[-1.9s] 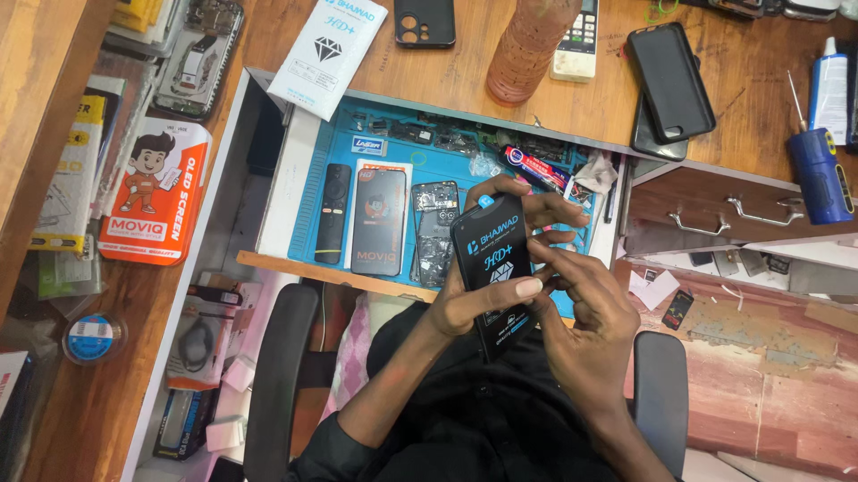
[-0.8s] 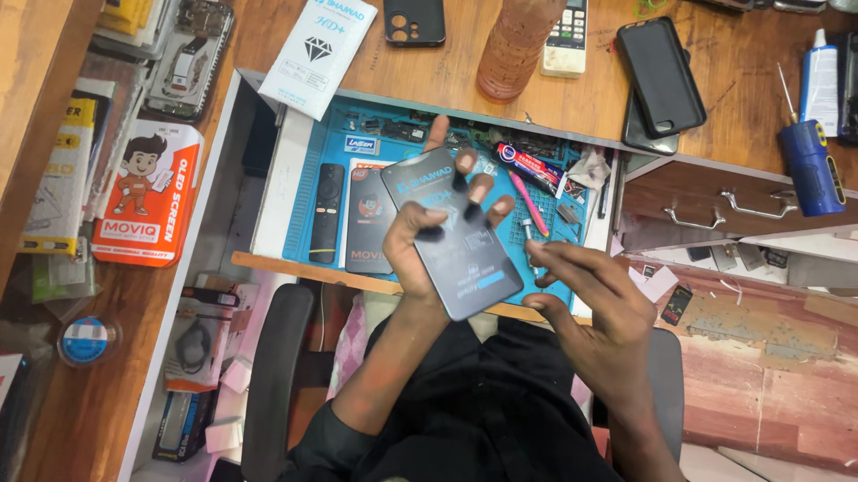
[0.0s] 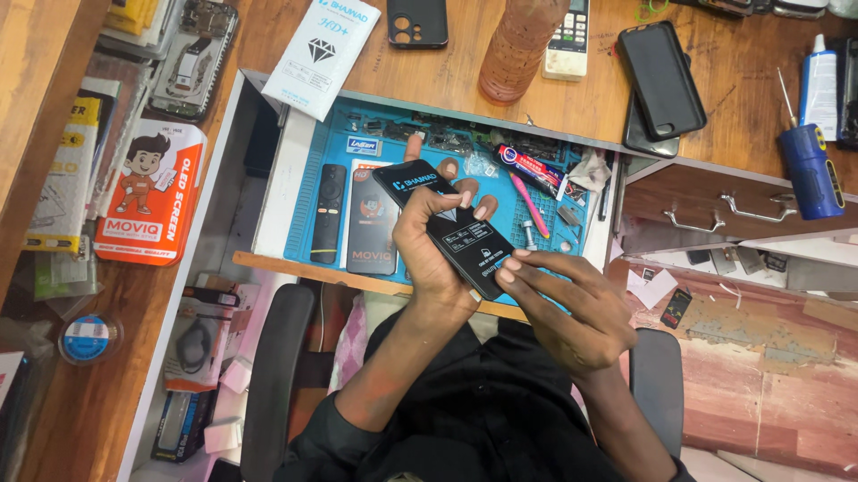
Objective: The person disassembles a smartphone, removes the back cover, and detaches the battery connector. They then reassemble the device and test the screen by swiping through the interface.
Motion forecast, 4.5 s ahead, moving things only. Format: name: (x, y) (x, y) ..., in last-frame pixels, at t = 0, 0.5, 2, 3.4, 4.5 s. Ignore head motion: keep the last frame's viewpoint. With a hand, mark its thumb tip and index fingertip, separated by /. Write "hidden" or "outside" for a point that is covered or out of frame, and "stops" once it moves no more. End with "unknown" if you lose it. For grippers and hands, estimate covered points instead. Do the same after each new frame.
smartphone with open back and printed screen protector: (449, 228) (445, 224) (486, 219) (509, 263) (521, 228)
left hand: (454, 199)/(417, 131) (461, 189)/(393, 132) (470, 211)/(443, 132) (506, 277)/(505, 242) (484, 186)/(471, 81)
right hand: (500, 280)/(504, 272) (502, 282)/(507, 269) (545, 294)/(572, 254) (574, 314)/(585, 275) (565, 273)/(534, 273)

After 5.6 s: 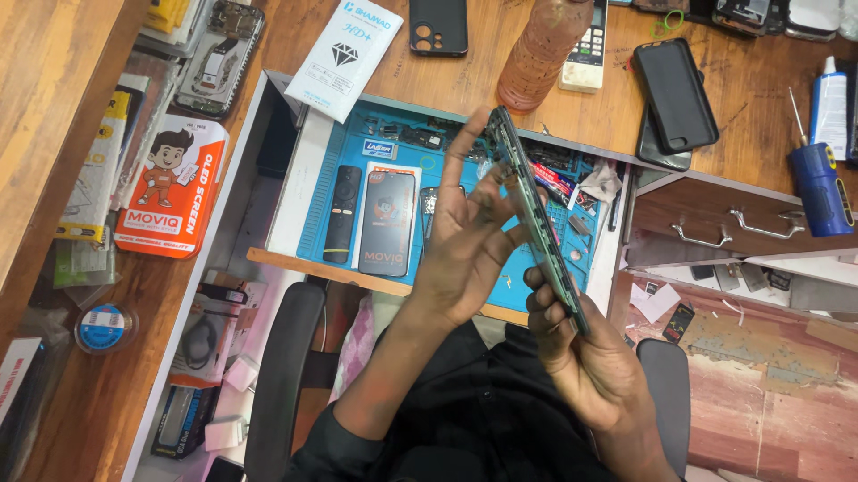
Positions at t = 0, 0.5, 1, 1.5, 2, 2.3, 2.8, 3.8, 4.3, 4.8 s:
smartphone with open back and printed screen protector: (536, 222) (513, 244) (517, 252) (484, 203) (472, 202) (471, 203) (472, 204) (476, 206) (468, 206) (477, 215)
left hand: (497, 197)/(481, 115) (479, 233)/(512, 223) (491, 243)/(514, 235) (509, 190)/(505, 171) (509, 184)/(504, 167) (510, 180)/(506, 167) (510, 183)/(506, 170) (515, 190)/(514, 176) (504, 187)/(501, 172) (505, 218)/(500, 180)
right hand: (580, 290)/(533, 279) (558, 309)/(529, 303) (561, 309)/(523, 304) (589, 281)/(556, 274) (551, 288)/(535, 266) (534, 285)/(528, 260) (532, 283)/(521, 251) (534, 279)/(520, 253) (537, 283)/(519, 258) (532, 291)/(520, 265)

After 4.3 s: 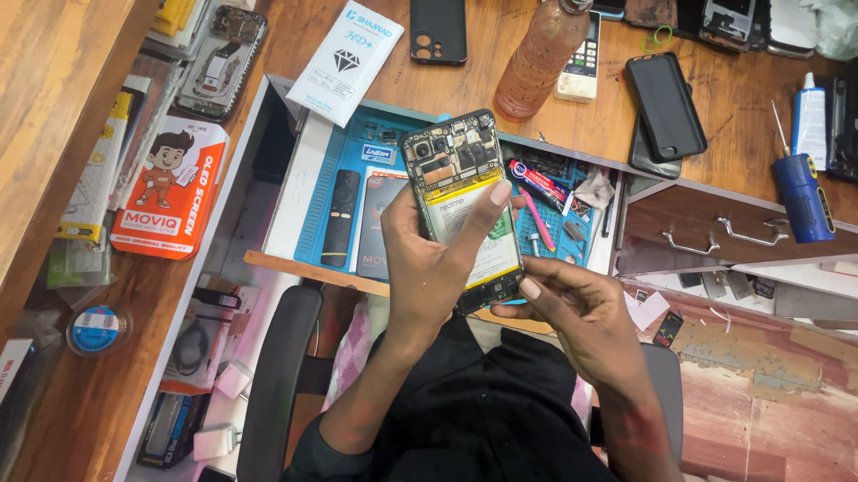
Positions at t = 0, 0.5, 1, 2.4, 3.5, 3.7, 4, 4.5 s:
smartphone with open back and printed screen protector: (465, 212) (473, 220) (522, 246) (494, 237) (494, 228) stops
left hand: (501, 192)/(498, 178) (502, 222)/(497, 185) (539, 279)/(530, 230) (526, 275)/(466, 162) (506, 282)/(496, 158) (510, 282)/(501, 160) (517, 283)/(504, 166) (514, 283)/(509, 170)
right hand: (532, 287)/(514, 263) (527, 295)/(514, 270) (549, 250)/(551, 197) (511, 272)/(512, 227) (510, 277)/(517, 231) (509, 277)/(518, 233) (512, 277)/(522, 237) (511, 280)/(519, 243)

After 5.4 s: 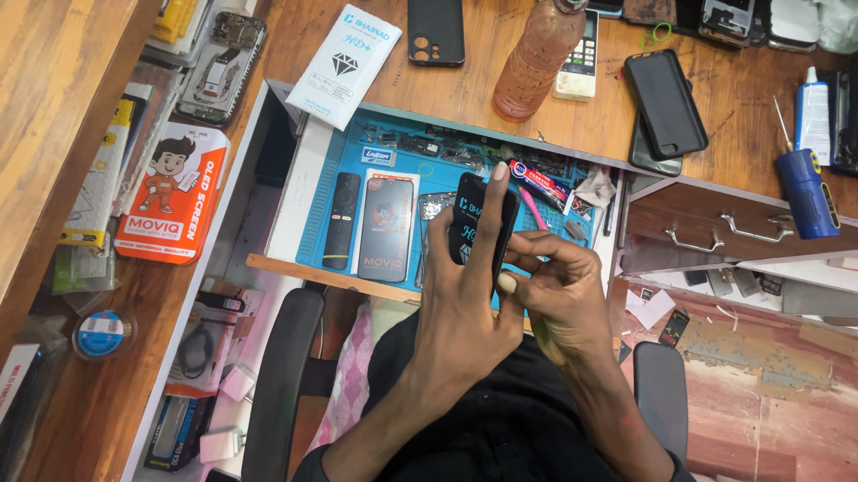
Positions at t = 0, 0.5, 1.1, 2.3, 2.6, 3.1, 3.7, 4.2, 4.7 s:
smartphone with open back and printed screen protector: (483, 230) (480, 230) (490, 241) (493, 292) (497, 281) (541, 313) (535, 352) (541, 364) (506, 313)
white drawer with wooden front and blue mat: (437, 218) (437, 218) (437, 218) (437, 218) (437, 218) (437, 218) (488, 301) (510, 330) (488, 366)
left hand: (512, 289)/(497, 174) (505, 285)/(492, 170) (518, 286)/(448, 181) (264, 419)/(265, 377) (260, 423)/(260, 377) (317, 411)/(301, 373) (474, 371)/(482, 342) (487, 390)/(485, 349) (492, 295)/(510, 271)
right hand: (505, 279)/(514, 247) (505, 277)/(511, 239) (501, 270)/(491, 241) (500, 298)/(496, 281) (512, 287)/(507, 263) (552, 309)/(539, 301) (547, 351)/(531, 327) (559, 368)/(543, 329) (548, 316)/(536, 283)

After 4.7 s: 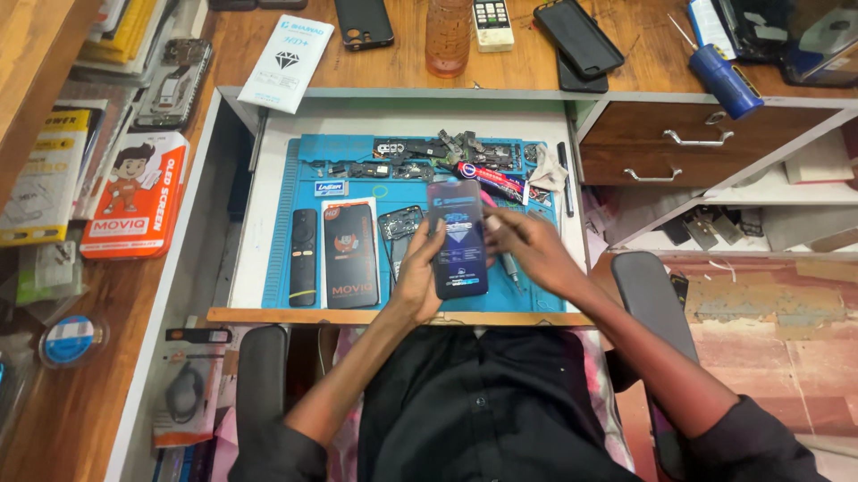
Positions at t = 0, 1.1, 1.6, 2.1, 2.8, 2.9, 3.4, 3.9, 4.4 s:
smartphone with open back and printed screen protector: (457, 240) (341, 194) (343, 194) (348, 197) (372, 204) (372, 204) (376, 207) (381, 216) (384, 243)
black phone back housing frame: (399, 238) (399, 238) (414, 248) stops
tiny gold flex cable: hidden hidden (449, 259) (463, 243) (484, 273) (484, 274) (475, 238) stops
left hand: (439, 222)/(453, 205) (322, 179)/(337, 155) (325, 181)/(336, 156) (329, 181)/(341, 157) (353, 187)/(372, 166) (354, 186)/(371, 167) (366, 190)/(382, 166) (367, 204)/(388, 211) (352, 225)/(418, 222)
right hand: (491, 230)/(477, 209) (463, 259)/(476, 255) (450, 263)/(458, 261) (465, 244)/(473, 243) (491, 274)/(487, 269) (491, 275)/(491, 269) (488, 244)/(487, 239) (500, 223)/(500, 215) (488, 241)/(485, 229)

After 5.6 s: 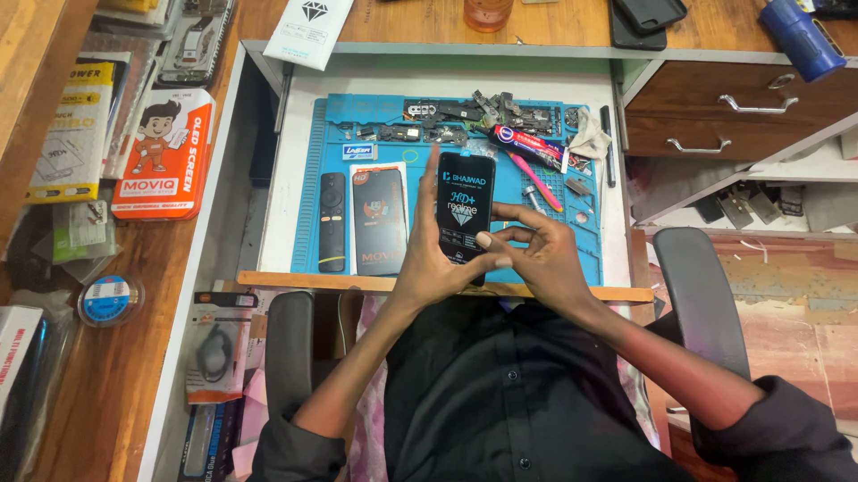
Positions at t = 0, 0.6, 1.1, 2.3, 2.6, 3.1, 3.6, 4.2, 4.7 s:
smartphone with open back and printed screen protector: (464, 210) (461, 213) (450, 219) (454, 245) (460, 248) (463, 249) (468, 252) stops
left hand: (512, 262)/(429, 147) (498, 260)/(454, 156) (483, 252)/(441, 165) (432, 266)/(499, 228) (445, 277)/(508, 253) (448, 276)/(512, 243) (466, 287)/(505, 223) (462, 282)/(502, 224) (473, 288)/(488, 203)
right hand: (486, 241)/(484, 210) (483, 240)/(478, 214) (477, 251)/(460, 220) (517, 207)/(507, 190) (519, 205)/(512, 198) (513, 208)/(509, 199) (510, 222)/(516, 195) (514, 212)/(515, 196) (506, 223)/(512, 208)

